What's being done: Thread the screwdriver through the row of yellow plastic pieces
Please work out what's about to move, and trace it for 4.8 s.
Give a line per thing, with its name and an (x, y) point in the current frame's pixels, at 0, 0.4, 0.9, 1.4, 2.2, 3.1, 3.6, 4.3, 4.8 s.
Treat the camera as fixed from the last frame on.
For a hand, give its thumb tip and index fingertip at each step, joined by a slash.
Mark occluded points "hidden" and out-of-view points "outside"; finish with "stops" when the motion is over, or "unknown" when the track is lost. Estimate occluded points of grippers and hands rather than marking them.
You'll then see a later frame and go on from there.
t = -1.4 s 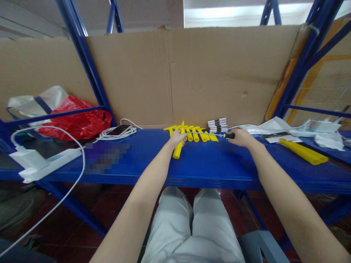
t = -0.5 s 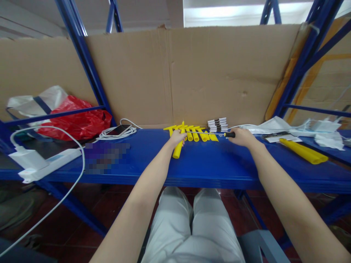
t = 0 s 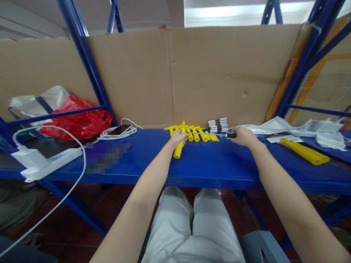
screwdriver with black and yellow handle: (222, 135) (220, 137) (209, 143) (205, 146) stops
yellow plastic T-shaped scraper: (180, 142) (180, 142) (181, 142) (190, 144) (196, 147) (191, 145) (190, 144) (219, 137) (214, 137)
small metal blade: hidden hidden hidden hidden (213, 136) (230, 135) (230, 137) hidden hidden
left hand: (186, 136)/(188, 135) (186, 136)/(188, 134) (187, 136)/(189, 135) (197, 138)/(200, 136) (204, 143)/(206, 140) (198, 141)/(200, 139) (199, 140)/(200, 138) (225, 135)/(225, 132) (218, 132)/(220, 130)
right hand: (232, 138)/(230, 134) (230, 139)/(228, 137) (222, 145)/(219, 143) (209, 145)/(206, 142) (209, 137)/(208, 138) (232, 136)/(232, 139) (230, 139)/(229, 140) (230, 134)/(230, 135) (231, 138)/(226, 139)

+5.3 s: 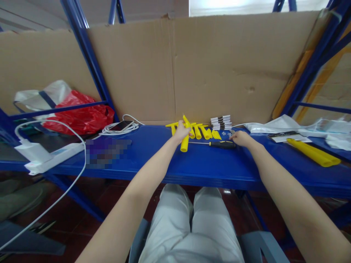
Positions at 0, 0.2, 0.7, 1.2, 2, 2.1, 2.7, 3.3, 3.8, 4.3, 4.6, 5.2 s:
screwdriver with black and yellow handle: (208, 144) (208, 144) (208, 144) (208, 144) (218, 135) (221, 134) (226, 127) (225, 129) stops
left hand: (192, 128)/(186, 121) (193, 130)/(190, 120) (194, 133)/(193, 122) (193, 134)/(192, 123) (190, 133)/(188, 124) (189, 133)/(188, 124) (189, 133)/(187, 124) (191, 136)/(188, 127) stops
right hand: (234, 138)/(227, 140) (233, 138)/(226, 139) (230, 138)/(222, 135) (220, 140)/(221, 141) (236, 135)/(231, 131) (238, 134)/(234, 131) (243, 131)/(240, 127) (243, 132)/(239, 128) (242, 132)/(239, 128) (240, 133)/(238, 129) stops

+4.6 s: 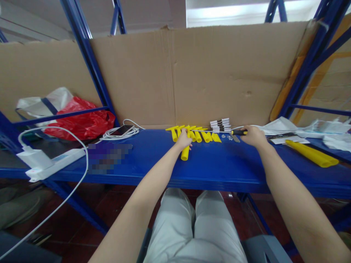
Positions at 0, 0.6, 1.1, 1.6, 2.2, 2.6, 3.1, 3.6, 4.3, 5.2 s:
right hand: (240, 136)/(237, 131) (239, 135)/(238, 131) (235, 133)/(238, 131) (235, 137)/(238, 132) (235, 138)/(235, 135) stops

